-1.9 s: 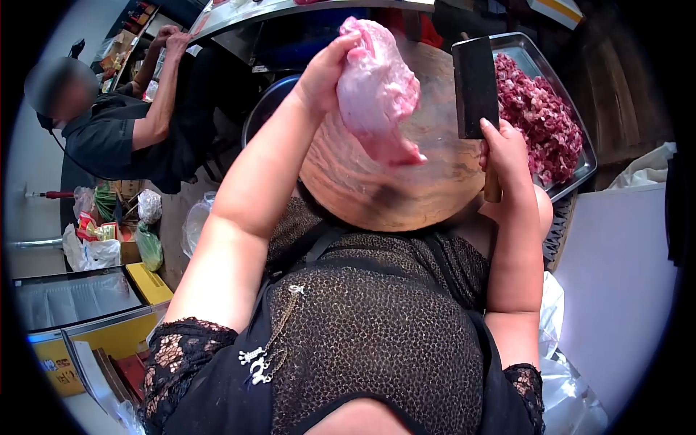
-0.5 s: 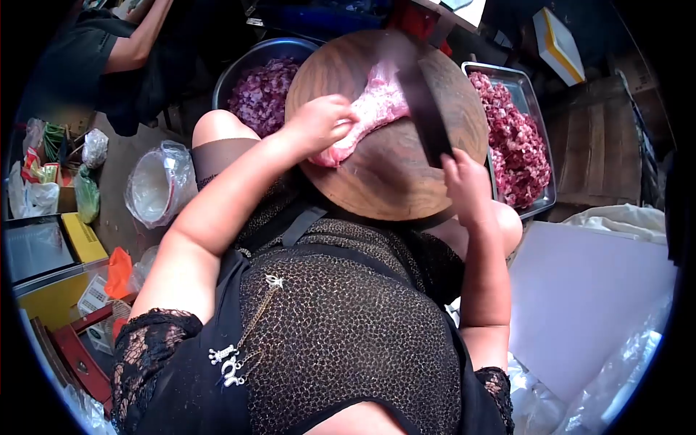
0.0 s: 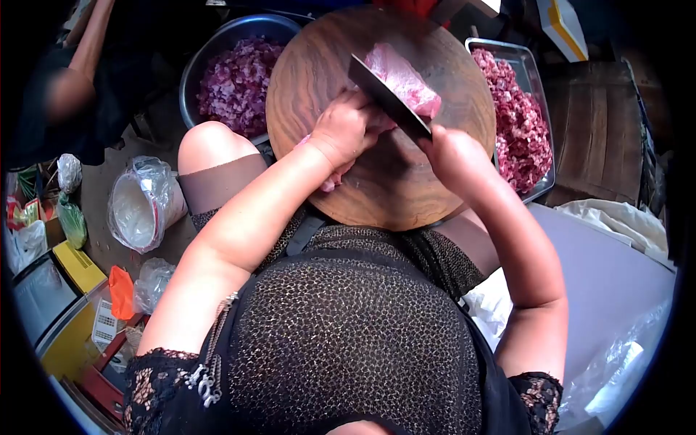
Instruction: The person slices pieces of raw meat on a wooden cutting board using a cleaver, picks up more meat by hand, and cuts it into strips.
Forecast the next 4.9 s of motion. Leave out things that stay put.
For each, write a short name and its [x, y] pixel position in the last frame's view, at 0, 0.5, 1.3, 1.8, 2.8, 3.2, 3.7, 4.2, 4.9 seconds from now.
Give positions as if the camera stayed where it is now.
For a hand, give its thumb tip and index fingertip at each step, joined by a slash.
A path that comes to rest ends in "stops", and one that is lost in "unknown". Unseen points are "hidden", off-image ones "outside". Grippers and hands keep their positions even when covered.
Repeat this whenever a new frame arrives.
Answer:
cleaver with wooden handle: [391, 100] [401, 114] [329, 74] [495, 141] [509, 141] [484, 141] [418, 144] [376, 91] [418, 149]
thick chunk of raw meat: [389, 92] [399, 90] [427, 102] [427, 102] [451, 124] [370, 155] [377, 147] [376, 141] [374, 149]
flat piece of raw meat: hidden hidden [377, 171] [477, 47] [442, 46] stops
left hand: [379, 127]/[390, 117] [351, 120]/[362, 108] [373, 178]/[384, 159] [510, 15]/[500, 2] [444, 103]/[442, 87] [315, 153]/[330, 125] [410, 153]/[417, 140] [408, 154]/[414, 141] [403, 162]/[408, 149]
right hand: [422, 140]/[434, 144] [429, 158]/[434, 161] [366, 116]/[367, 112] [494, 179]/[492, 191] [502, 165]/[496, 174] [477, 192]/[476, 177] [452, 194]/[453, 177] [425, 131]/[424, 130] [456, 195]/[461, 198]

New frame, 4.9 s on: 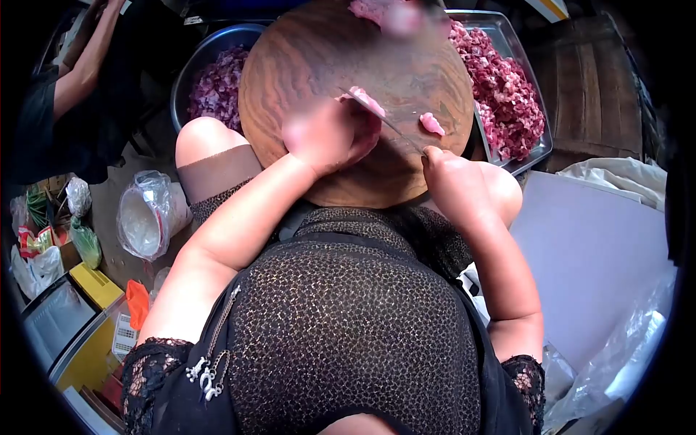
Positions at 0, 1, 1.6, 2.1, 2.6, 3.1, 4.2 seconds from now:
cleaver with wooden handle: [383, 122] [406, 106] [374, 109] [374, 111] [365, 106] [380, 128] [380, 78]
left hand: [369, 136]/[371, 124] [364, 147]/[363, 109] [368, 137]/[373, 121] [363, 148]/[373, 134] [366, 155]/[378, 141] [366, 146]/[369, 130] [360, 153]/[366, 134]
right hand: [429, 162]/[436, 165] [436, 152]/[441, 151] [419, 146]/[425, 152] [420, 148]/[425, 148] [401, 147]/[403, 141] [418, 174]/[421, 164] [410, 127]/[421, 125]

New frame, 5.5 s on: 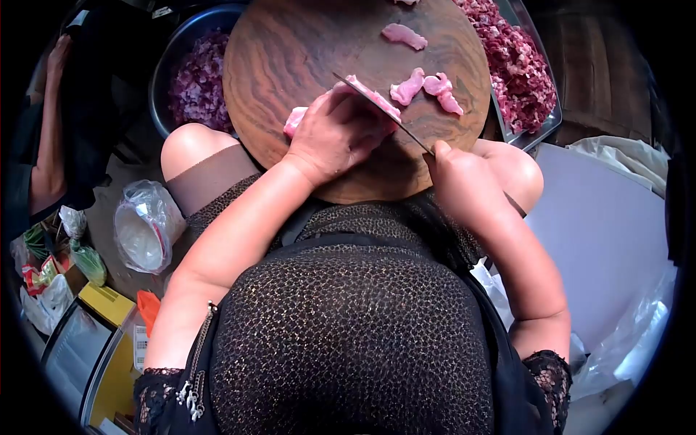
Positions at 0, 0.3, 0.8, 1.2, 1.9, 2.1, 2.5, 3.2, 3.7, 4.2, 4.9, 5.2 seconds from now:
cleaver with wooden handle: [384, 113] [293, 56] [408, 121] [322, 53] [384, 133] [382, 122] [305, 78] [385, 134] [347, 105] [369, 55] [361, 35] [363, 146]
thick chunk of raw meat: [348, 113] [333, 125] [345, 115] [334, 122] [342, 115] [340, 111] [330, 121] [342, 126] [336, 121] [337, 126] [345, 135] [339, 133]
left hand: [374, 132]/[381, 115] [372, 136]/[382, 123] [362, 150]/[370, 128] [361, 153]/[375, 130] [359, 140]/[381, 127] [360, 140]/[380, 118] [362, 140]/[375, 120] [350, 152]/[359, 126] [355, 142]/[363, 127] [349, 151]/[357, 133] [347, 169]/[358, 147] [354, 152]/[363, 134]
right hand: [433, 158]/[443, 163] [362, 98]/[364, 87] [449, 167]/[459, 166] [383, 101]/[381, 96] [440, 182]/[443, 184] [442, 162]/[446, 165] [375, 115]/[374, 101] [431, 178]/[443, 177] [411, 147]/[414, 147] [403, 95]/[413, 88] [406, 103]/[409, 91] [422, 190]/[425, 183]

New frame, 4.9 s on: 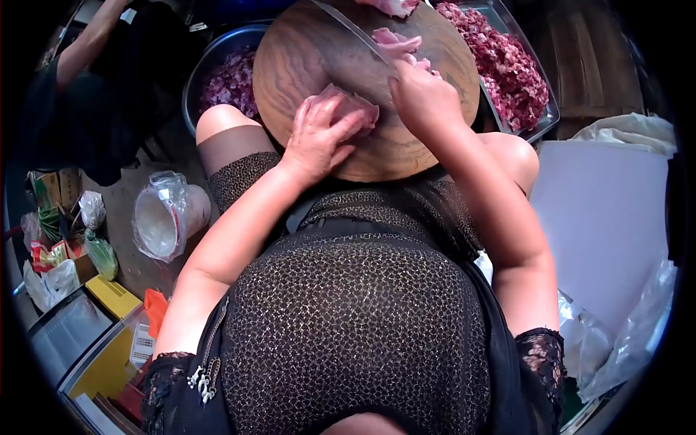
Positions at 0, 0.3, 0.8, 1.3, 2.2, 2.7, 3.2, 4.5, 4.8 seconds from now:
cleaver with wooden handle: [357, 33] [361, 117] [339, 96] [350, 54] [365, 97] [341, 105] [337, 102] [349, 121] [310, 103]
thick chunk of raw meat: [348, 111] [344, 112] [342, 105] [340, 110] [337, 112] [339, 109] [346, 115] [335, 116] [331, 108]
left hand: [350, 143]/[359, 120] [356, 128]/[363, 112] [347, 128]/[357, 113] [349, 137]/[353, 121] [343, 139]/[344, 122] [338, 132]/[340, 117] stops
right hand: [395, 81]/[398, 75] [414, 152]/[417, 147] [391, 120]/[394, 119] [388, 91]/[401, 93] [411, 134]/[420, 131] [392, 130]/[405, 132] [397, 130]/[398, 128] [400, 148]/[411, 147] [370, 124]/[372, 124]

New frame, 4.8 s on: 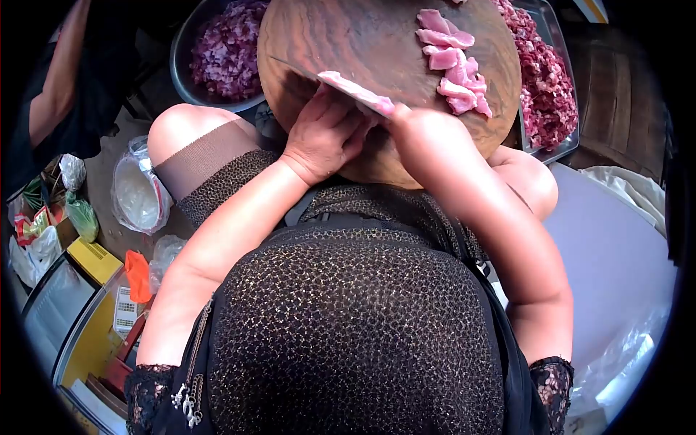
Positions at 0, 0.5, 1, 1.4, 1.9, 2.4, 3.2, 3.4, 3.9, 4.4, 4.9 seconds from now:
cleaver with wooden handle: [332, 89] [401, 125] [382, 19] [381, 80] [415, 53] [366, 124] [431, 125] [436, 126] [340, 102] [406, 118] [420, 116]
thick chunk of raw meat: [356, 98] [365, 109] [361, 102] [364, 106] [357, 135] [365, 112] [358, 122] [357, 125] [353, 111] [374, 126] [392, 119]
left hand: [363, 127]/[366, 113] [364, 134]/[366, 124] [343, 156]/[365, 137] [362, 136]/[371, 124] [315, 155]/[322, 160] [351, 129]/[373, 112] [351, 130]/[360, 110] [340, 125]/[343, 95] [354, 139]/[370, 128] [349, 133]/[358, 118] [361, 129]/[374, 116]
right hand: [403, 132]/[404, 131] [445, 168]/[450, 168] [416, 83]/[428, 84] [421, 129]/[432, 135] [426, 116]/[434, 112] [410, 185]/[415, 186] [456, 177]/[466, 180] [460, 187]/[466, 190] [401, 146]/[405, 144] [448, 165]/[458, 163] [461, 174]/[470, 179]

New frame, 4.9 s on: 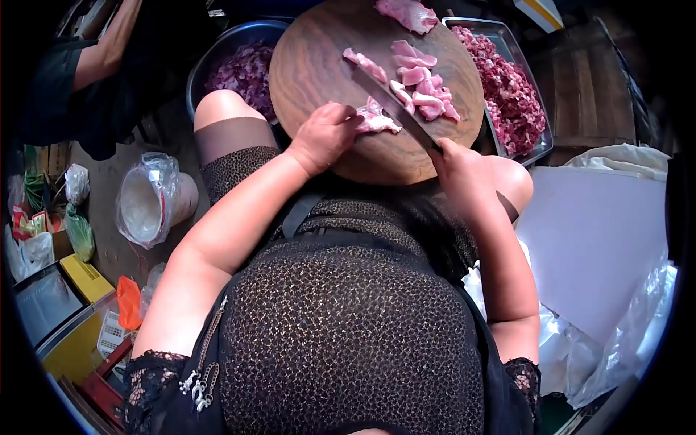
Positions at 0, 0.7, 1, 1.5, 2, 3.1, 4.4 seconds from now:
cleaver with wooden handle: [396, 109] [340, 88] [418, 96] [373, 113] [366, 101] [493, 43] [469, 46]
thick chunk of raw meat: [375, 119] [367, 121] [370, 121] [366, 125] [355, 119] hidden hidden
bunch of raw meat slices: [421, 83] [421, 83] [421, 83] [421, 83] [421, 83] [414, 60] [393, 31]
left hand: [351, 130]/[361, 116] [369, 140]/[381, 131] [354, 124]/[359, 98] [354, 130]/[365, 125] [335, 117]/[339, 106] [420, 79]/[430, 78] outside
right hand: [435, 150]/[445, 157] [384, 117]/[392, 113] [443, 143]/[452, 145] [411, 152]/[418, 156] [399, 139]/[406, 141] [497, 74]/[491, 74] [480, 79]/[478, 89]

